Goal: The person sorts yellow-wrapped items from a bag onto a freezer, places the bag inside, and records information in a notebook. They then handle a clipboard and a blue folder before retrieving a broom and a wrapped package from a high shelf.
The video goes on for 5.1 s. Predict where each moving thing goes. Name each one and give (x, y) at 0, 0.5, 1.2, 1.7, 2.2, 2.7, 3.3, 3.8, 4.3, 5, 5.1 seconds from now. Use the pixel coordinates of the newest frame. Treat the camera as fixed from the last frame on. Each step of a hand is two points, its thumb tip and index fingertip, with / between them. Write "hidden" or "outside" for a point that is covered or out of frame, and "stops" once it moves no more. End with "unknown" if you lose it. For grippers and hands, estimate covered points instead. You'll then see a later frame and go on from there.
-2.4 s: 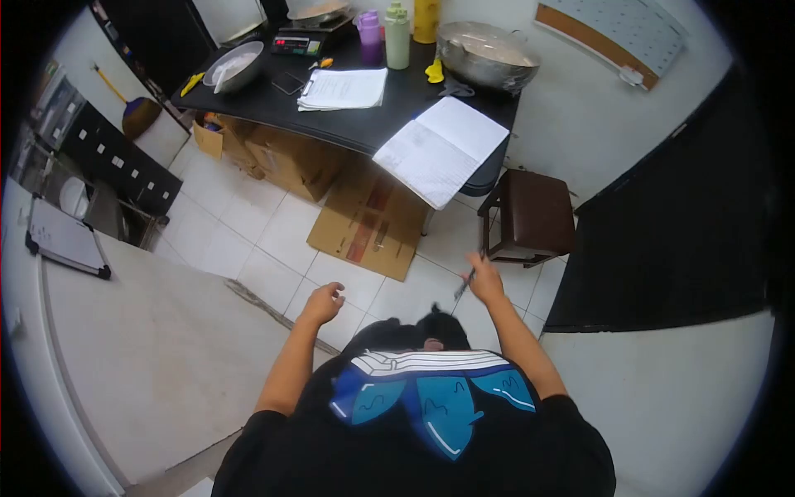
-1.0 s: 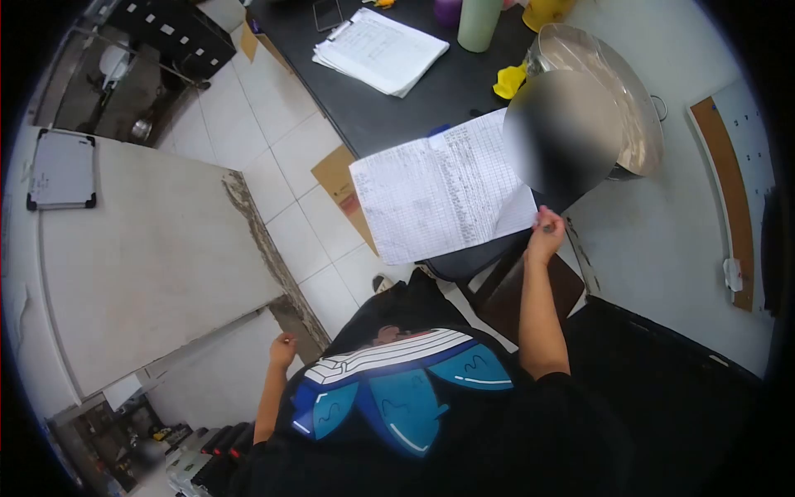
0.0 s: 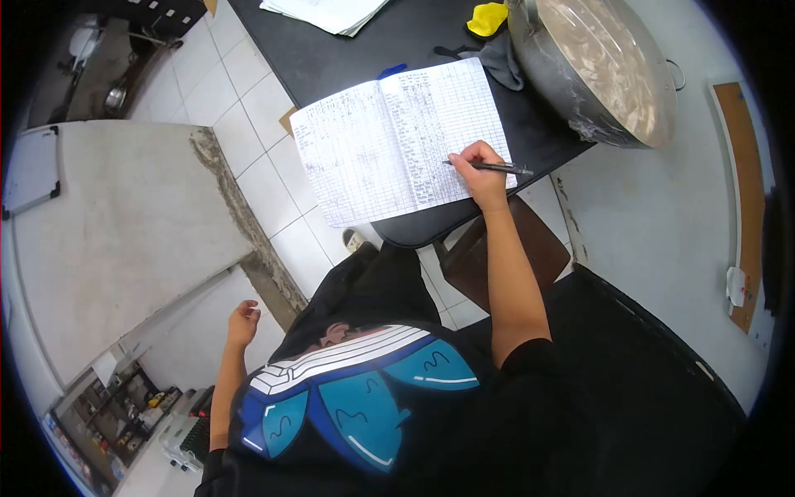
black pen: (489, 166) (492, 164) (495, 159) (453, 119) (447, 118) (447, 118) hidden hidden hidden hidden hidden
clipboard with papers: (325, 12) (325, 12) (325, 12) (325, 12) outside (245, 36) (184, 288) (135, 225) (110, 237) (59, 325) (61, 334)
left hand: (257, 313)/(255, 306) (267, 310)/(265, 302) (265, 300)/(264, 293) (250, 222)/(251, 216) outside (186, 74)/(189, 60) (186, 352)/(174, 337) (107, 289)/(109, 306) (117, 316)/(120, 316) (76, 383)/(75, 376) (82, 389)/(80, 383)
right hand: (458, 155)/(469, 166) (464, 153)/(477, 167) (465, 152)/(478, 164) (449, 137)/(469, 140) (440, 136)/(464, 131) (442, 140)/(466, 134) (418, 108)/(424, 97) (130, 144)/(140, 158) (82, 185)/(84, 193) (28, 297)/(32, 301) (31, 309)/(35, 312)

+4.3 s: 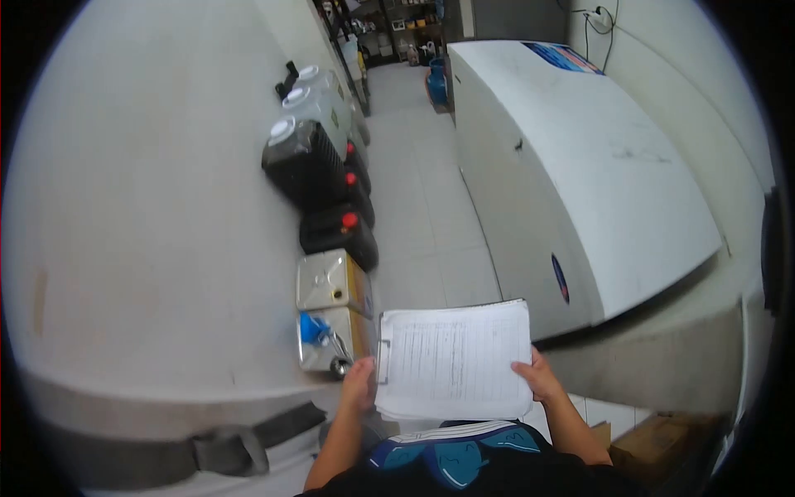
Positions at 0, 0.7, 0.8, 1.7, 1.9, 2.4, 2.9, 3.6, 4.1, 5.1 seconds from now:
clipboard with papers: (453, 362) (402, 185) (397, 166) (377, 73) (378, 74) (382, 40) (359, 41) (373, 47) (366, 47) (352, 49)
left hand: (372, 362)/(374, 357) (331, 200)/(340, 200) (331, 186)/(338, 184) (341, 82)/(344, 82) (343, 81)/(345, 81) (361, 34)/(361, 35) (349, 28)/(348, 30) (364, 41)/(364, 41) (360, 42)/(360, 42) (339, 43)/(337, 43)
right hand: (513, 365)/(513, 345) (443, 147)/(440, 144) (432, 130)/(430, 128) (393, 49)/(393, 51) (394, 52)/(394, 53) (412, 48)/(413, 48) (414, 45)/(414, 46) (409, 52)/(409, 53) (362, 41)/(361, 41) (348, 38)/(347, 38)

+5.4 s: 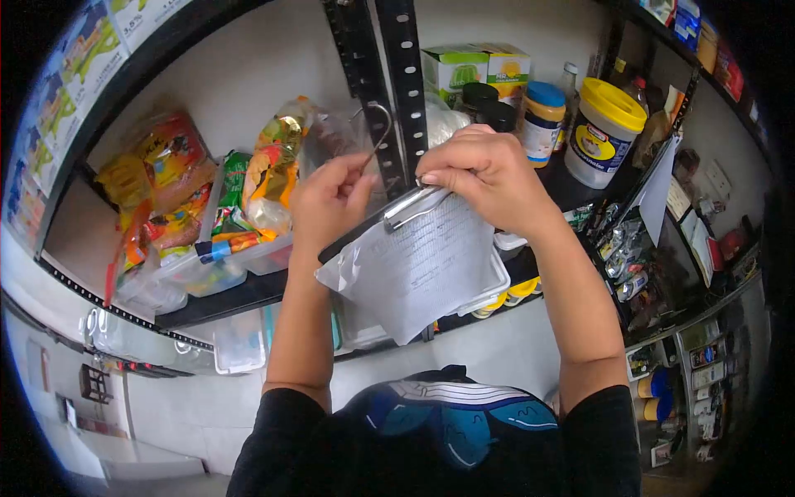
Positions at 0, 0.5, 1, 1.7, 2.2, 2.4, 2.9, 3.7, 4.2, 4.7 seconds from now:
clipboard with papers: (410, 261) (394, 276) (393, 276) (399, 245) (399, 245) hidden hidden hidden hidden hidden
left hand: (371, 177)/(364, 161) (372, 181)/(372, 162) (333, 176)/(349, 170) (309, 413)/(305, 407) outside (250, 496)/(246, 493) (159, 451)/(161, 451) (115, 442)/(118, 444) (105, 433)/(110, 437) (75, 414)/(78, 417)
right hand: (433, 178)/(432, 173) (408, 179)/(403, 177) (445, 210)/(432, 187) (388, 362)/(385, 363) (251, 448)/(248, 448) (214, 448)/(211, 447) (119, 400)/(119, 401) unknown

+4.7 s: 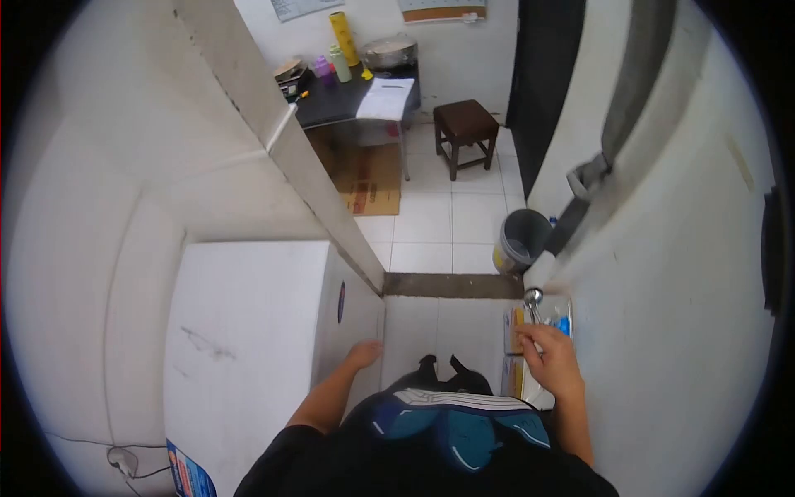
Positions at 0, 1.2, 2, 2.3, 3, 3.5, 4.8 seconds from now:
black pen: (393, 86) (393, 86) (390, 88) (393, 88) (393, 113) hidden (365, 416)
blue-covered notebook: (385, 98) (385, 98) (386, 104) (388, 100) (398, 123) (399, 164) (423, 431)
left hand: (382, 350)/(380, 347) (391, 167)/(391, 171) (386, 104)/(382, 109) (387, 86)/(380, 88) (394, 118)/(397, 118) (400, 166)/(399, 166) (417, 450)/(433, 464)
right hand: (529, 340)/(525, 330) (470, 94)/(467, 93) (394, 82)/(395, 81) (398, 82)/(397, 83) (394, 107)/(393, 110) (406, 155)/(408, 160) (362, 430)/(375, 423)

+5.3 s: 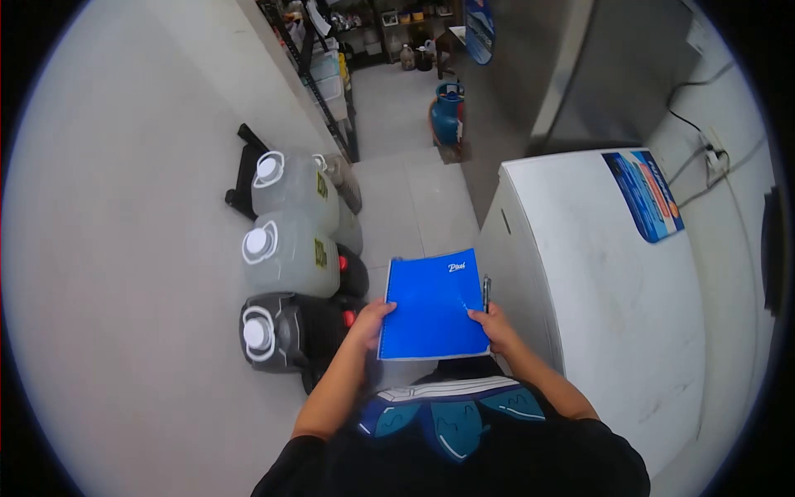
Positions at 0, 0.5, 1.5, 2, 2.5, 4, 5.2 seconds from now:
black pen: (486, 302) (418, 106) outside (416, 10) outside outside hidden
blue-covered notebook: (434, 306) (388, 127) (399, 6) outside outside outside outside
left hand: (395, 303)/(401, 293) (339, 165)/(344, 169) (376, 1)/(381, 3) outside outside outside outside
right hand: (468, 311)/(466, 306) (406, 112)/(406, 111) (408, 1)/(412, 3) (415, 7)/(415, 10) outside outside outside

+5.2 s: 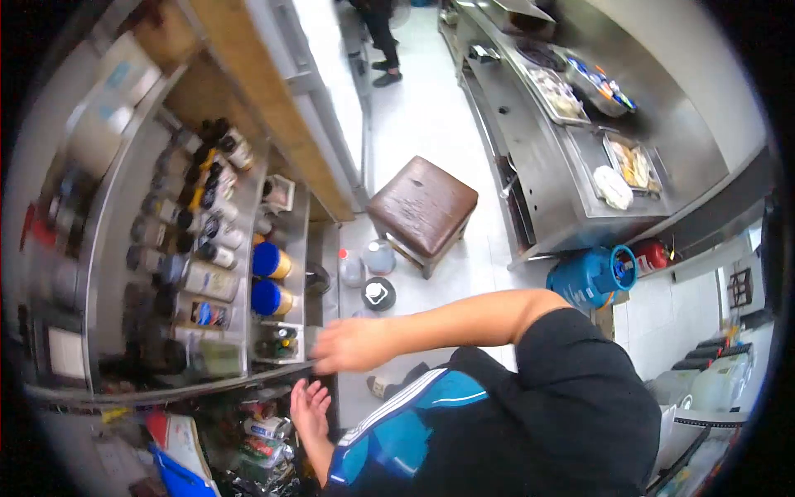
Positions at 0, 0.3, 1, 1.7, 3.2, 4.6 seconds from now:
left hand: (299, 390)/(301, 381) (420, 275)/(422, 274) (496, 144)/(495, 148) (488, 137)/(487, 141) (366, 29)/(364, 31) outside
right hand: (338, 371)/(326, 367) (532, 265)/(523, 263) (593, 191)/(590, 185) (610, 144)/(606, 139) outside outside

